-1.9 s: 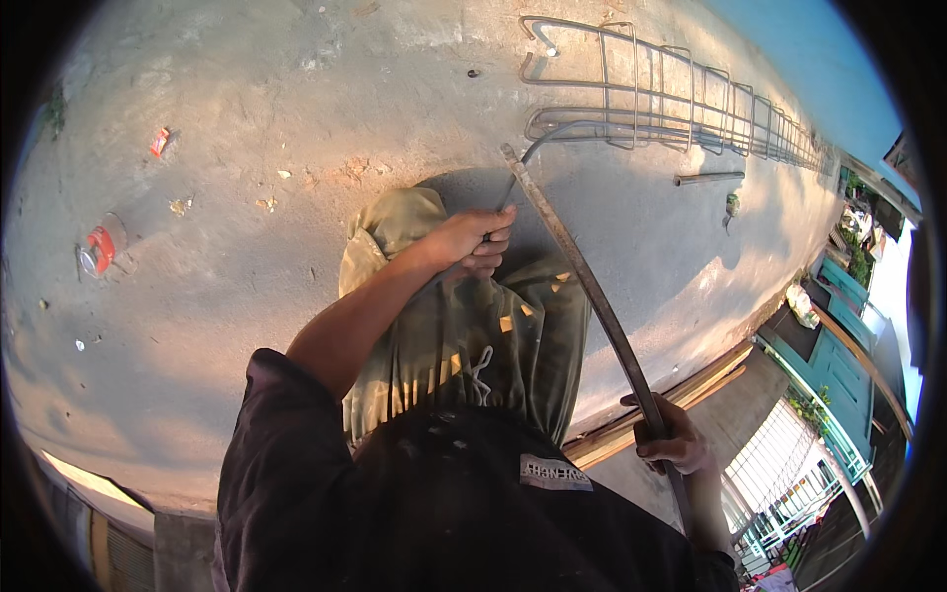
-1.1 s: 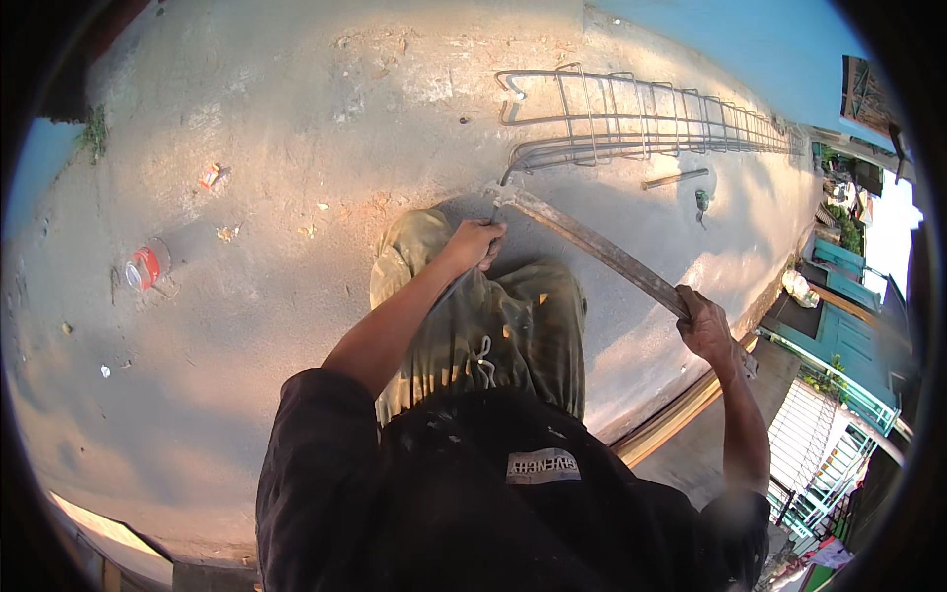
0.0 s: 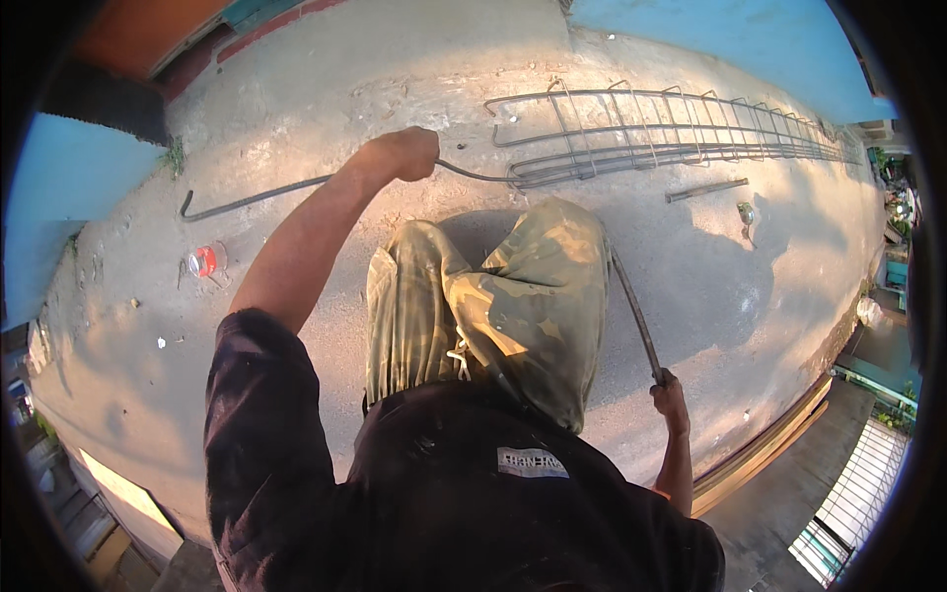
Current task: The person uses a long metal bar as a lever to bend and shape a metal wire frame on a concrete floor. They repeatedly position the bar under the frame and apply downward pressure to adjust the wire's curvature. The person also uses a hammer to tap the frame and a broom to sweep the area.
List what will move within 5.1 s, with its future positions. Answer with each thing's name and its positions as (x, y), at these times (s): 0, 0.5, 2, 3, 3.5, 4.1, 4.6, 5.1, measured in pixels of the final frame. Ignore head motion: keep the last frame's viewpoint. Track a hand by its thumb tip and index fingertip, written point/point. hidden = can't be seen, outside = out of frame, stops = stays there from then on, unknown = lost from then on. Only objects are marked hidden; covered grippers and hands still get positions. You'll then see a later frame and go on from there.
long metal rebar bending lever: (641, 323) (639, 341) (618, 310) (565, 294) (541, 293) (555, 289) (578, 290) (573, 270)
bent rebar rod with hooked end: (476, 176) (469, 159) (484, 192) (492, 197) (488, 181) (492, 190) (490, 179) (499, 182)
left hand: (420, 163)/(420, 164) (427, 163)/(434, 131) (481, 197)/(456, 185) (493, 198)/(475, 194) (482, 183)/(458, 175) (483, 191)/(459, 187) (483, 183)/(459, 179) (485, 186)/(460, 195)
right hand: (657, 388)/(656, 375) (644, 392)/(643, 390) (623, 380)/(626, 388) (549, 374)/(554, 384) (523, 362)/(524, 348) (534, 356)/(542, 347) (574, 367)/(576, 353) (556, 355)/(562, 344)

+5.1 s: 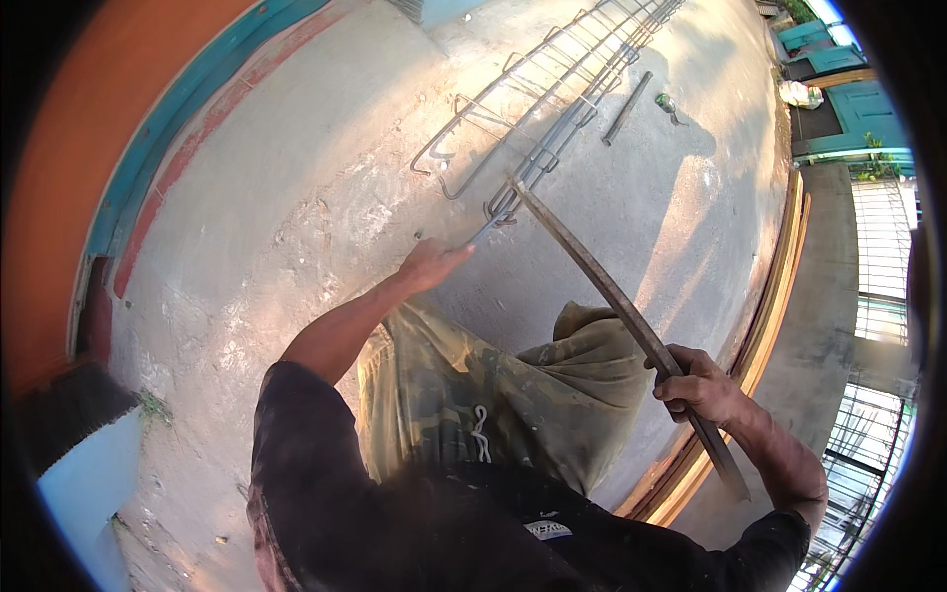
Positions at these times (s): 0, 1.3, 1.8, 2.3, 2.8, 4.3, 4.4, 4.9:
long metal rebar bending lever: (627, 312) (615, 356) (623, 362) (609, 395) (606, 411) (571, 327) (566, 320) (545, 326)
bent rebar rod with hooked end: (476, 238) (483, 253) (487, 251) (480, 255) (476, 255) (494, 275) (496, 270) (476, 276)
left hand: (470, 253)/(447, 271) (481, 265)/(458, 277) (480, 264)/(451, 285) (474, 271)/(446, 294) (471, 272)/(442, 292) (488, 289)/(478, 316) (491, 282)/(482, 306) (470, 261)/(457, 308)
right hand: (660, 392)/(651, 373) (662, 471)/(648, 416) (669, 475)/(659, 423) (648, 502)/(644, 454) (641, 511)/(640, 468) (612, 490)/(632, 476) (604, 484)/(627, 470) (563, 500)/(584, 465)

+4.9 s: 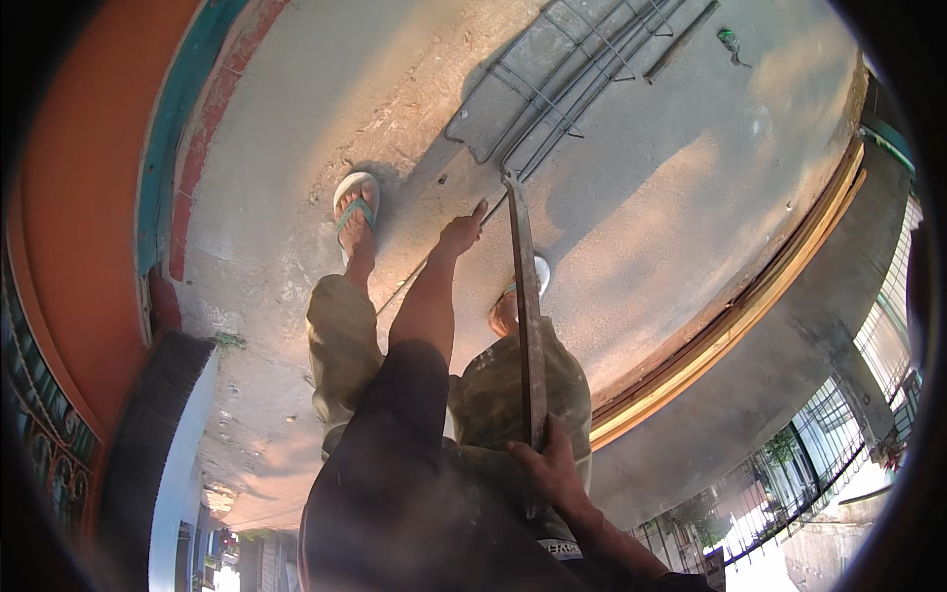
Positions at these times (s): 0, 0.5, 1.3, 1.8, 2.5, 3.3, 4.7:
long metal rebar bending lever: (530, 318) (510, 320) (494, 339) (522, 330) (497, 333) (484, 331) (581, 347)
bent rebar rod with hooked end: (494, 209) (495, 216) (499, 226) (500, 232) (486, 226) (466, 222) (493, 246)
left hand: (488, 202)/(478, 232) (490, 217)/(481, 246) (488, 225)/(476, 257) (489, 224)/(479, 262) (479, 239)/(459, 268) (454, 236)/(434, 267) (468, 233)/(448, 241)
right hand: (513, 444)/(535, 419) (476, 474)/(507, 456) (469, 495)/(496, 477) (501, 485)/(527, 466) (468, 493)/(496, 476) (475, 478)/(491, 461) (602, 406)/(587, 401)

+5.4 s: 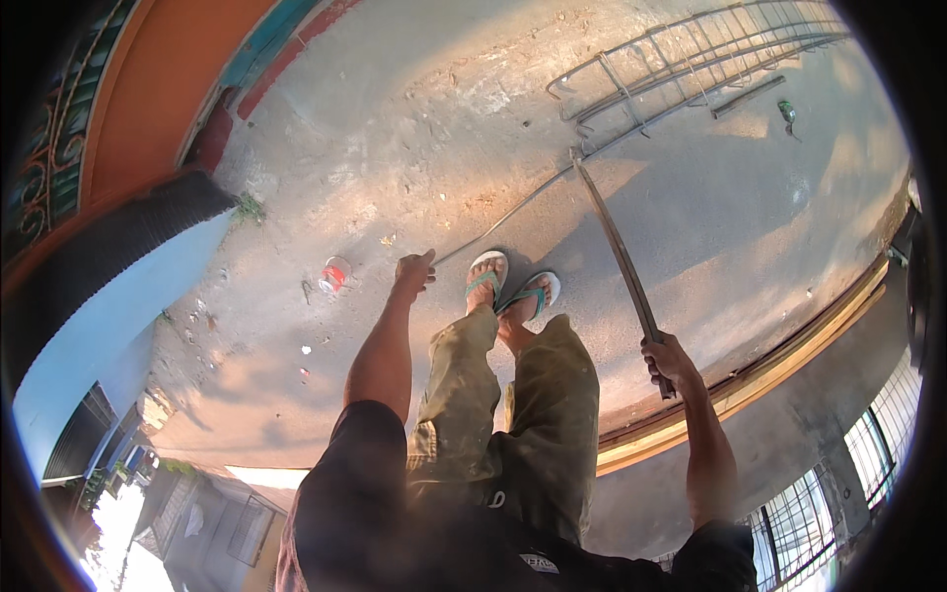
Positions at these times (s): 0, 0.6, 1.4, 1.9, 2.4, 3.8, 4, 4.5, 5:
long metal rebar bending lever: (629, 274) (669, 276) (663, 259) (657, 291) (639, 298) (631, 256) (638, 257) (604, 282) (639, 268)
bent rebar rod with hooked end: (533, 195) (539, 187) (514, 174) (514, 178) (511, 189) (538, 165) (549, 172) (565, 186) (613, 162)
left hand: (434, 251)/(430, 262) (416, 266)/(418, 281) (367, 260)/(353, 267) (400, 257)/(389, 253) (461, 212)/(453, 218) (503, 196)/(500, 205) (517, 204)/(516, 214) (526, 216)/(527, 230) (590, 180)/(592, 197)
right hand: (645, 349)/(646, 350) (694, 360)/(697, 360) (687, 327)/(696, 326) (673, 340)/(677, 340) (650, 360)/(653, 365) (661, 330)/(667, 316) (666, 336)/(671, 323) (598, 382)/(603, 356) (614, 350)/(620, 333)

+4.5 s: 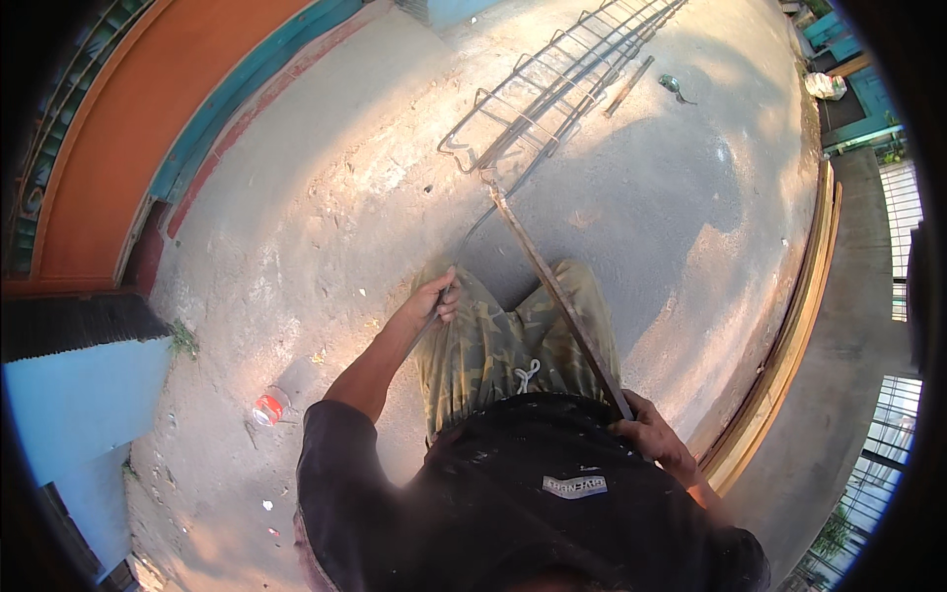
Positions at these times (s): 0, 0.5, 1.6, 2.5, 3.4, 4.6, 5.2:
long metal rebar bending lever: (565, 306) (597, 270) (522, 232) (508, 226) (560, 243) (570, 246) (608, 227)
bent rebar rod with hooked end: (479, 222) (521, 180) (497, 160) (484, 148) (488, 160) (486, 178) (509, 193)
left hand: (450, 273)/(456, 288) (505, 209)/(514, 225) (483, 167)/(490, 178) (474, 162)/(482, 171) (479, 172)/(493, 178) (481, 218)/(499, 218) (521, 232)/(525, 226)
right hand: (613, 429)/(606, 398) (615, 377)/(613, 357) (499, 344)/(501, 341) (490, 322)/(487, 334) (595, 323)/(602, 335) (630, 315)/(637, 328) (675, 258)/(693, 282)

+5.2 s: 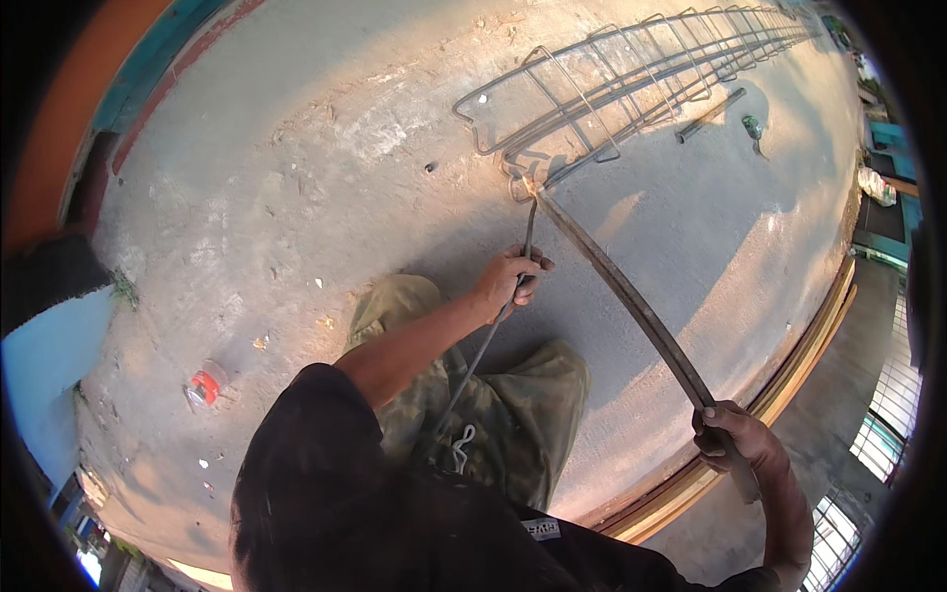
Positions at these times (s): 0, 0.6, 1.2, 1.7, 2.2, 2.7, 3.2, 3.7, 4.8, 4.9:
long metal rebar bending lever: (648, 321) (682, 298) (687, 286) (666, 308) (659, 305) (618, 309) (601, 297) (625, 280) (597, 291) (606, 294)
bent rebar rod with hooked end: (534, 207) (549, 159) (558, 169) (558, 175) (553, 168) (542, 162) (510, 149) (512, 163) (491, 165) (493, 168)
left hand: (534, 266)/(540, 258) (550, 254)/(554, 254) (558, 261)/(561, 263) (564, 253)/(568, 254) (543, 184)/(573, 204) (553, 196)/(550, 202) (527, 180)/(526, 185) (522, 193)/(543, 187) (505, 174)/(528, 184) (505, 187)/(523, 204)
right hand: (708, 408)/(711, 435) (751, 402)/(757, 409) (776, 380)/(782, 384) (744, 406)/(751, 415) (747, 402)/(745, 409) (691, 414)/(678, 422) (667, 397)/(661, 404) (681, 381)/(683, 392) (640, 400)/(645, 400) (650, 401)/(655, 396)

